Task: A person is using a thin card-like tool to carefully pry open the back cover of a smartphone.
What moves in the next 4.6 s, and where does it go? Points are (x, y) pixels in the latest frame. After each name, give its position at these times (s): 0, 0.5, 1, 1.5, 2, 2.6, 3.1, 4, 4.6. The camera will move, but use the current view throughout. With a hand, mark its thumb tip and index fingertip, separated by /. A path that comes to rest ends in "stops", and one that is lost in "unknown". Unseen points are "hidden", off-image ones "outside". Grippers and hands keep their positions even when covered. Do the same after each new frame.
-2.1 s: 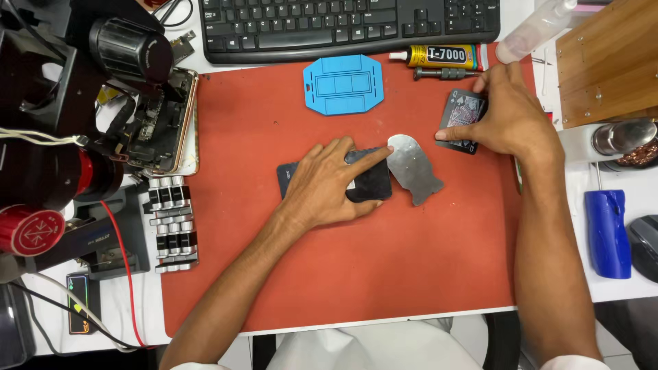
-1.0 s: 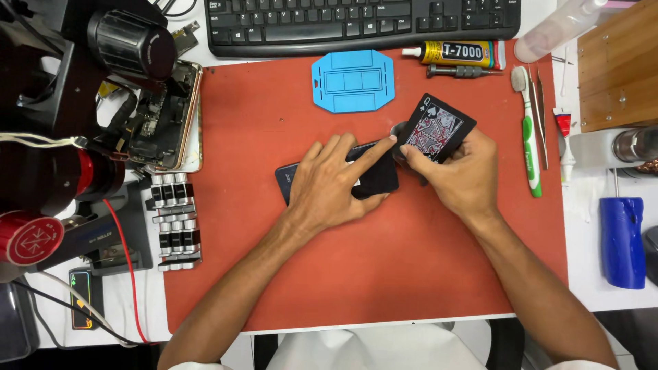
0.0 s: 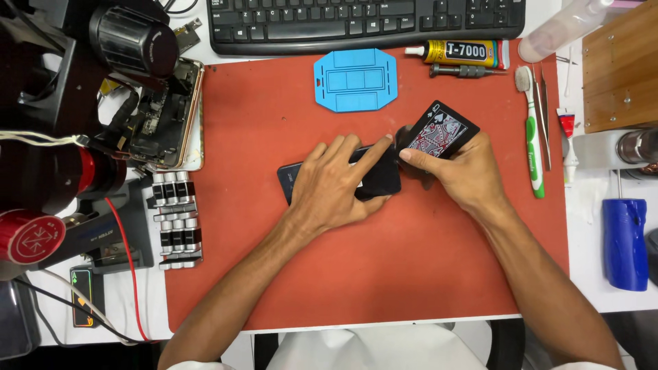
black smartphone: (339, 178) (340, 179) (340, 177) (328, 162) (336, 174) (344, 180) (345, 163) stops
black playing card: (439, 136) (437, 135) (432, 133) (398, 93) (422, 125) (438, 148) (440, 125) (441, 135) (439, 127)
flat metal pry tool: (409, 153) (409, 153) (409, 153) (418, 152) (454, 126) (484, 104) stops
left hand: (384, 195)/(390, 137) (384, 194)/(393, 138) (388, 193)/(387, 135) (378, 169)/(356, 110) (385, 190)/(376, 129) (392, 201)/(394, 151) (392, 183)/(387, 125) (400, 187)/(387, 132) (399, 186)/(388, 135)
right hand: (399, 154)/(409, 147) (397, 156)/(408, 148) (429, 180)/(424, 128) (411, 167)/(427, 122) (418, 166)/(443, 134) (478, 111)/(517, 92) (406, 140)/(411, 137) (405, 143)/(410, 147) (401, 143)/(407, 141)

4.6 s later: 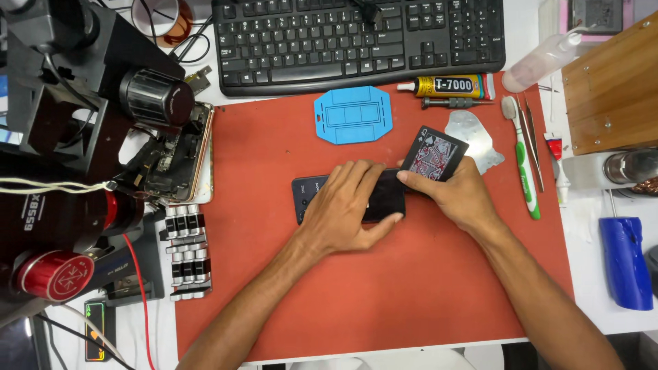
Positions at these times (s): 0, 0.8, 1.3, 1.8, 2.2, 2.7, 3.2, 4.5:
black smartphone: (349, 198) (353, 194) (352, 194) (352, 195) (352, 199) (355, 203) (358, 210) (345, 203)
black playing card: (432, 159) (438, 158) (439, 161) (440, 165) (436, 169) (431, 174) (421, 185) (414, 208)
left hand: (398, 216)/(385, 168) (399, 220)/(365, 164) (399, 218)/(363, 168) (399, 221)/(365, 169) (396, 227)/(368, 175) (399, 233)/(373, 179) (399, 251)/(380, 196) (389, 250)/(353, 173)
right hand: (397, 174)/(403, 172) (411, 175)/(415, 175) (411, 171)/(414, 173) (411, 170)/(414, 175) (408, 175)/(411, 180) (408, 180)/(412, 185) (413, 210)/(418, 208) (404, 222)/(400, 207)

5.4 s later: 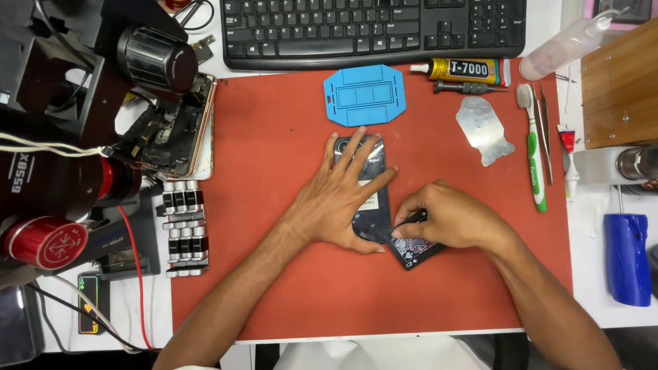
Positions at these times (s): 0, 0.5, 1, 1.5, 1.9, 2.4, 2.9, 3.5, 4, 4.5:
black smartphone: (363, 189) (363, 189) (359, 190) (357, 192) (358, 191) (355, 193) (354, 194) (358, 196) (359, 197) (358, 203)
black playing card: (419, 239) (417, 242) (413, 239) (413, 237) (412, 238) (410, 234) (407, 231) (404, 244) (407, 242) (405, 238)
left hand: (386, 256)/(393, 174) (387, 254)/(389, 177) (382, 253)/(383, 183) (379, 256)/(384, 184) (379, 256)/(387, 178) (378, 258)/(382, 180) (376, 258)/(382, 185) (371, 274)/(393, 181) (380, 275)/(393, 168) (376, 280)/(391, 175)
right hand: (400, 235)/(397, 231) (396, 234)/(396, 233) (395, 229)/(390, 226) (393, 225)/(389, 223) (389, 227)/(388, 226) (388, 219)/(385, 217) (390, 215)/(386, 212) (386, 233)/(386, 230) (380, 224)/(387, 232) (382, 218)/(389, 228)

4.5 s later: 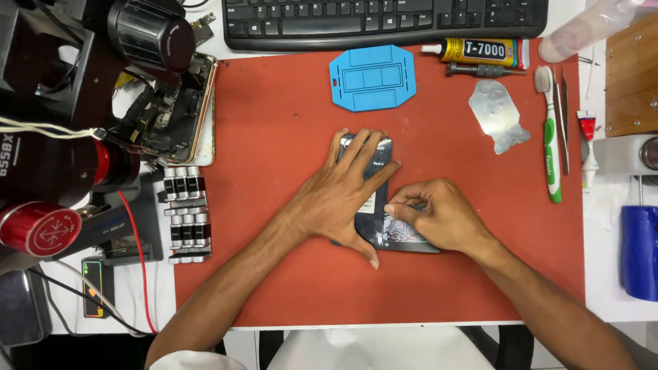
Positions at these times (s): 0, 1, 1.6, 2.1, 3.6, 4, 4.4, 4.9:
black smartphone: (363, 191) (360, 195) (360, 196) (364, 195) (370, 173) stops
black playing card: (410, 228) (411, 217) (411, 222) (418, 217) (412, 202) (411, 200) (412, 206) (410, 212)
left hand: (380, 271)/(398, 163) (381, 266)/(389, 178) (380, 262)/(400, 163) (378, 264)/(408, 162) (374, 231)/(394, 158) (375, 231)/(393, 159) (382, 227)/(391, 155) (376, 228)/(385, 152)
right hand: (387, 208)/(394, 218) (390, 195)/(390, 200) (385, 209)/(391, 210) (392, 203)/(392, 204) (403, 183)/(396, 180) (405, 178)/(397, 175) (401, 187)/(395, 182) (401, 198)/(395, 202)

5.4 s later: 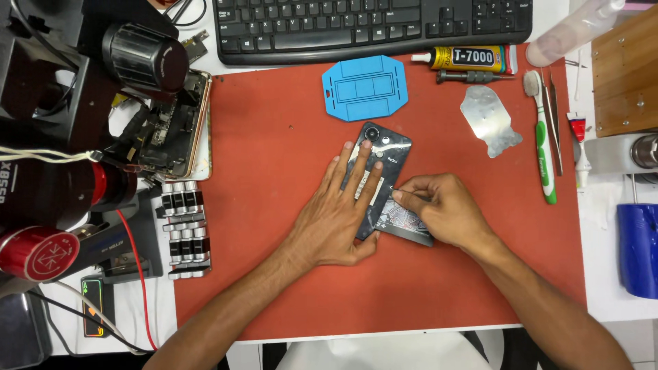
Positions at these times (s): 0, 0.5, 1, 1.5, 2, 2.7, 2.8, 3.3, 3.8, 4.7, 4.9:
black playing card: (407, 217) (408, 213) (407, 211) (409, 211) (413, 212) (413, 211) (413, 210) (419, 206) (416, 202) (420, 196) (421, 195)
right hand: (400, 198)/(391, 200) (402, 194)/(394, 199) (401, 190)/(393, 193) (404, 191)/(396, 196) (408, 195)/(402, 207) (408, 190)/(403, 201) (408, 189)/(403, 198) (417, 186)/(410, 194) (415, 181)/(408, 189) (420, 174)/(412, 181) (421, 171)/(413, 179)

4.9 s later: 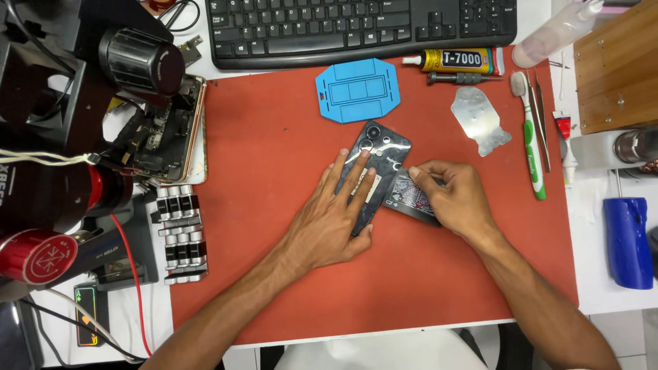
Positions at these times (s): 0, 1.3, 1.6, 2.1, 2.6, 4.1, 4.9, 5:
black playing card: (415, 196) (416, 198) (417, 194) (426, 174) (422, 207) (417, 193) (423, 188) (423, 187)
left hand: (369, 228)/(375, 170) (382, 205)/(387, 159) (381, 206)/(387, 160) (380, 206)/(387, 161) (377, 211)/(371, 160) stops
right hand: (414, 173)/(407, 180) (404, 173)/(397, 179) (407, 167)/(402, 171) (424, 146)/(417, 152) (406, 187)/(401, 194) (409, 161)/(404, 167) (415, 154)/(409, 159) (416, 154)/(411, 159)

